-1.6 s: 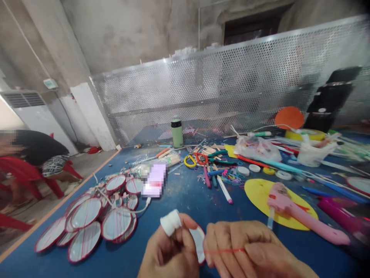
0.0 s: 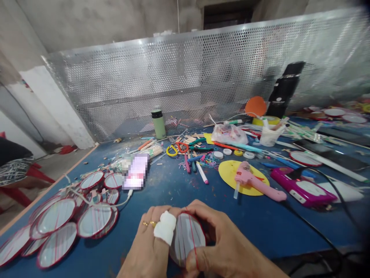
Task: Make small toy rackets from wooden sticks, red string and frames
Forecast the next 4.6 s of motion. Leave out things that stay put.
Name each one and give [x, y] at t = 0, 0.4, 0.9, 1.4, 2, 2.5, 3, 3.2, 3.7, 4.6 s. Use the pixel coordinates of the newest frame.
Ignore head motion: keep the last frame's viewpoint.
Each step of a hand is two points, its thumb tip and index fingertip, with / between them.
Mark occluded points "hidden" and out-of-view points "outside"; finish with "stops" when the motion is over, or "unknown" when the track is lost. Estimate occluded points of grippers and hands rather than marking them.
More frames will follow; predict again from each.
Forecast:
round red-rimmed racket frame: [188, 239] [190, 238] [190, 240] [173, 219] [174, 220] [178, 217] [185, 227] [184, 226] [189, 210] [181, 198]
red elastic string: [193, 237] [192, 236] [189, 236] [179, 216] [179, 218] [182, 214] [189, 227] [188, 224] [192, 209] [185, 198]
left hand: [178, 250]/[181, 211] [179, 252]/[183, 212] [182, 251]/[187, 210] [173, 225]/[168, 196] [179, 233]/[169, 197] [181, 227]/[169, 194] [194, 252]/[183, 203] [194, 247]/[183, 201] [176, 203]/[177, 220] [176, 195]/[173, 205]
right hand: [182, 270]/[178, 228] [181, 261]/[180, 232] [181, 249]/[180, 231] [194, 230]/[187, 215] [190, 241]/[194, 202] [195, 238]/[205, 197] [203, 214]/[194, 212] [190, 230]/[190, 241] [193, 214]/[194, 227] [188, 203]/[186, 210]

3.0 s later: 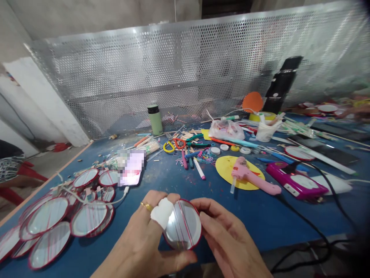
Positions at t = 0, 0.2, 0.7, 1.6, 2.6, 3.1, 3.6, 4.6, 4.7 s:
round red-rimmed racket frame: [183, 224] [182, 222] [186, 206] [179, 195] [180, 198] [184, 215] [182, 224] [184, 222] [184, 224]
red elastic string: [187, 223] [185, 221] [190, 205] [183, 194] hidden hidden hidden hidden hidden
left hand: [191, 248]/[180, 199] [191, 242]/[180, 197] [174, 200]/[174, 216] [173, 191]/[170, 201] [168, 203]/[171, 203] [160, 204]/[172, 202] [161, 204]/[173, 206] [169, 205]/[172, 220] [170, 207]/[174, 221]
right hand: [200, 211]/[191, 208] [187, 227]/[187, 237] [190, 210]/[191, 222] [185, 199]/[183, 206] [187, 192]/[184, 197] [201, 206]/[188, 204] unknown

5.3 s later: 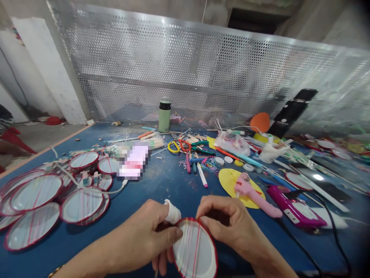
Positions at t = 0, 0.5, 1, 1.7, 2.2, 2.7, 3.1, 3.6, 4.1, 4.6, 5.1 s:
round red-rimmed racket frame: [194, 249] [194, 248] [194, 248] [187, 229] [178, 213] [187, 199] [186, 210] [182, 219] stops
left hand: [183, 234]/[179, 249] [185, 232]/[179, 251] [186, 234]/[180, 250] [183, 219]/[174, 232] [174, 203]/[164, 216] [180, 189]/[170, 200] [180, 190]/[170, 197] [176, 199]/[169, 203] [175, 201]/[168, 205] [176, 199]/[169, 205] [179, 200]/[170, 206]
right hand: [199, 219]/[200, 228] [200, 222]/[201, 228] [201, 223]/[202, 231] [208, 201]/[202, 204] [225, 184]/[217, 183] [209, 182]/[206, 188] [202, 192]/[200, 200] [195, 201]/[199, 209] [200, 200]/[201, 213] [197, 204]/[199, 210] [198, 201]/[197, 210]

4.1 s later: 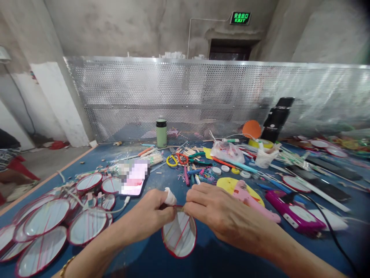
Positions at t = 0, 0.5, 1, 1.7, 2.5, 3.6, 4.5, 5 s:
round red-rimmed racket frame: [179, 232] [177, 231] [178, 232] [178, 237] [177, 235] [176, 203] [176, 216] [176, 218]
left hand: [172, 213]/[165, 217] [173, 211]/[166, 217] [175, 212]/[167, 218] [172, 216]/[166, 222] [173, 214]/[168, 222] [170, 194]/[164, 206] [173, 207]/[168, 218] [174, 207]/[171, 218]
right hand: [194, 210]/[196, 223] [191, 213]/[194, 220] [192, 210]/[192, 219] [201, 209]/[196, 223] [195, 213]/[195, 226] [192, 216]/[189, 222] [173, 237]/[177, 237] [176, 236]/[179, 239]

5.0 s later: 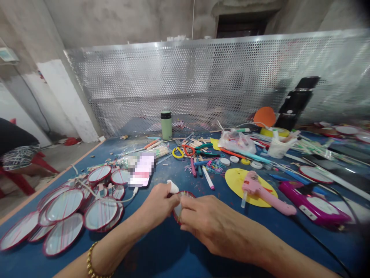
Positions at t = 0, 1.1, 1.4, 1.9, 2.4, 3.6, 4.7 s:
round red-rimmed racket frame: [184, 208] [183, 192] [185, 197] [186, 196] [186, 198] stops
left hand: [181, 198]/[178, 208] [179, 185]/[175, 192] [184, 193]/[177, 198] [183, 192]/[178, 196] [187, 194]/[179, 202] [188, 196]/[180, 203] [189, 197]/[179, 203]
right hand: [184, 225]/[187, 229] [225, 151]/[224, 155] [219, 159]/[220, 160] [214, 164]/[215, 160] [217, 162]/[217, 158] [220, 166]/[219, 161] [218, 167]/[218, 162]

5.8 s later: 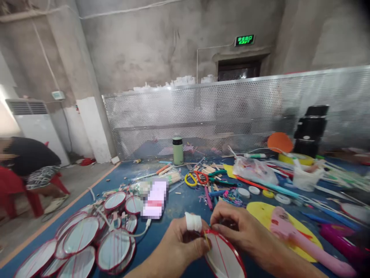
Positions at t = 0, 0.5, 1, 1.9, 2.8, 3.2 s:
round red-rimmed racket frame: [224, 257] [224, 255] [224, 257] [222, 261] [221, 270] [210, 237]
left hand: [216, 243]/[214, 242] [215, 241]/[213, 246] [216, 241]/[217, 245] [216, 246]/[215, 247] [215, 244]/[211, 246] [205, 223]/[203, 226]
right hand: [211, 227]/[216, 234] [211, 229]/[216, 242] [208, 231]/[216, 245] [211, 238]/[216, 248] [248, 223]/[251, 236] [229, 216]/[216, 199]

